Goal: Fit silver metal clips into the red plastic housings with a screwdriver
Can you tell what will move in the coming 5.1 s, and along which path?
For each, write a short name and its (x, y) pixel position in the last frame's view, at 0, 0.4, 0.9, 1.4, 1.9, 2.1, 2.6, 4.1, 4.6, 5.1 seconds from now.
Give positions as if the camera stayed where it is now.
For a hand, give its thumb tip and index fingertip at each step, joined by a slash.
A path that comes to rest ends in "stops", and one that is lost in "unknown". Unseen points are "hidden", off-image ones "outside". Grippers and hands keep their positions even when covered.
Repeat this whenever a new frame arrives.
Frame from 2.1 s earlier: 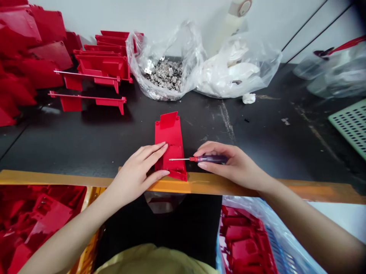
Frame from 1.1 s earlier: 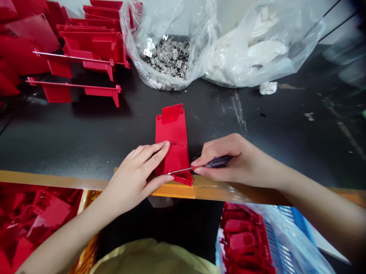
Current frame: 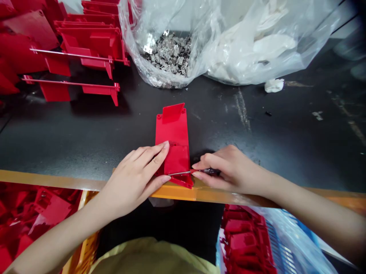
screwdriver with purple and red handle: (197, 171) (197, 170) (198, 168) (201, 165) (198, 166) (198, 167) (197, 172) (202, 183) (198, 173) (196, 166)
red plastic housing: (174, 145) (174, 143) (176, 143) (176, 142) (175, 142) (175, 143) (173, 149) (166, 158) (169, 152) (169, 146)
left hand: (168, 176)/(170, 147) (171, 171)/(173, 144) (172, 165)/(174, 146) (162, 156)/(180, 143) (166, 167)/(179, 144) (167, 167)/(177, 143) (165, 168)/(173, 144) (161, 185)/(170, 149) (157, 170)/(169, 146) (159, 167)/(170, 146)
right hand: (196, 174)/(197, 173) (196, 175)/(195, 175) (193, 169)/(201, 175) (194, 170)/(201, 174) (190, 169)/(194, 178) (187, 169)/(194, 177) (185, 175)/(192, 179) (176, 184)/(193, 178) (183, 178)/(192, 174) (185, 168)/(191, 173)

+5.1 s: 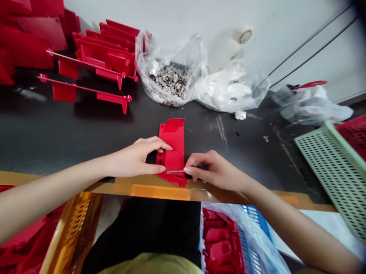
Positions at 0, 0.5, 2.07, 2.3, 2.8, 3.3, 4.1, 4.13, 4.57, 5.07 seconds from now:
screwdriver with purple and red handle: (193, 169) (193, 171) (214, 160) (231, 140) (232, 151) (204, 178) (204, 183) (204, 184) (201, 180) hidden
red plastic housing: (173, 151) (172, 151) (166, 149) stops
left hand: (165, 169)/(173, 152) (166, 170)/(173, 151) (177, 180)/(162, 158) (179, 183)/(174, 149) (177, 181)/(178, 146) (179, 178)/(182, 150) stops
right hand: (186, 170)/(189, 175) (185, 172)/(186, 176) (211, 165)/(205, 158) (229, 142)/(246, 125) (261, 118)/(243, 101) (210, 196)/(214, 213) (195, 191)/(206, 210) (197, 191)/(207, 211) (191, 195)/(219, 213) unknown

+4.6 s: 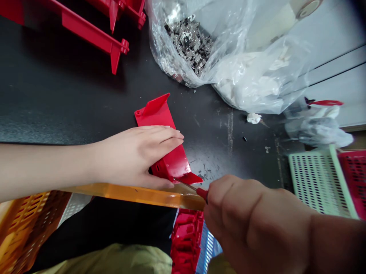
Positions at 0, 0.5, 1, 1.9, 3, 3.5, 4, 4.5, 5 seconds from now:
screwdriver with purple and red handle: (205, 196) hidden hidden (243, 172) (202, 182) (186, 179) (187, 178) (193, 177) (201, 172)
red plastic housing: (166, 142) (164, 142) (163, 144) (159, 148) (166, 144) (164, 143) (164, 142) (163, 141) (163, 144)

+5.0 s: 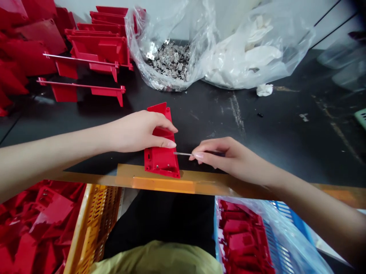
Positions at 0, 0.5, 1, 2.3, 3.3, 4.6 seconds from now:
screwdriver with purple and red handle: (198, 155) (191, 161) (189, 162) (202, 153) (186, 148) (226, 161)
left hand: (175, 145)/(174, 136) (168, 161)/(176, 142) (168, 164)/(177, 142) (170, 152)/(171, 144) (153, 157)/(161, 137) (8, 212)/(15, 203)
right hand: (192, 155)/(191, 163) (184, 163)/(183, 170) (183, 163)/(183, 171) (193, 150)/(194, 165) (169, 155)/(186, 155) (206, 156)/(219, 166)

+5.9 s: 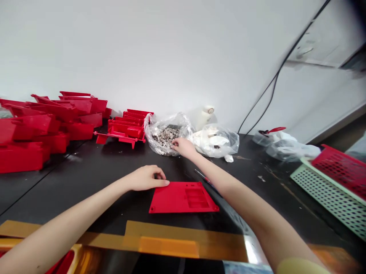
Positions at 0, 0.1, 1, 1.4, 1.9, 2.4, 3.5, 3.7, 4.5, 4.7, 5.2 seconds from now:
red plastic housing: (183, 198) (183, 198) (177, 190) (182, 199) (181, 203) stops
small silver metal clip: hidden hidden (207, 175) (196, 168) (180, 164) (181, 165) (178, 168) (177, 171) stops
left hand: (170, 183)/(166, 181) (168, 183)/(163, 186) (170, 195)/(160, 192) (175, 179)/(164, 168) (176, 178)/(171, 176) stops
right hand: (171, 144)/(173, 144) (169, 143)/(171, 143) (208, 171)/(205, 168) (196, 166)/(193, 161) (182, 162)/(182, 162) (184, 165)/(182, 162) (181, 170)/(177, 166) (182, 170)/(178, 172) stops

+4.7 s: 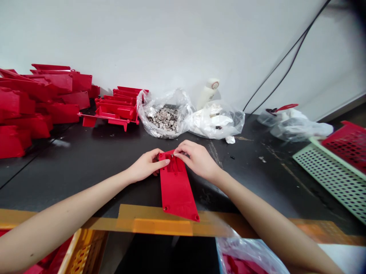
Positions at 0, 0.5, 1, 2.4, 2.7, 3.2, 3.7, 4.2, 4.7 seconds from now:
right hand: (177, 153)/(175, 156) (178, 154)/(175, 156) (178, 157)/(174, 157) (207, 125)/(209, 124) (210, 123)/(212, 124) (174, 143)/(173, 143) (169, 145)/(170, 145) (170, 153)/(166, 155) (169, 153)/(166, 155)

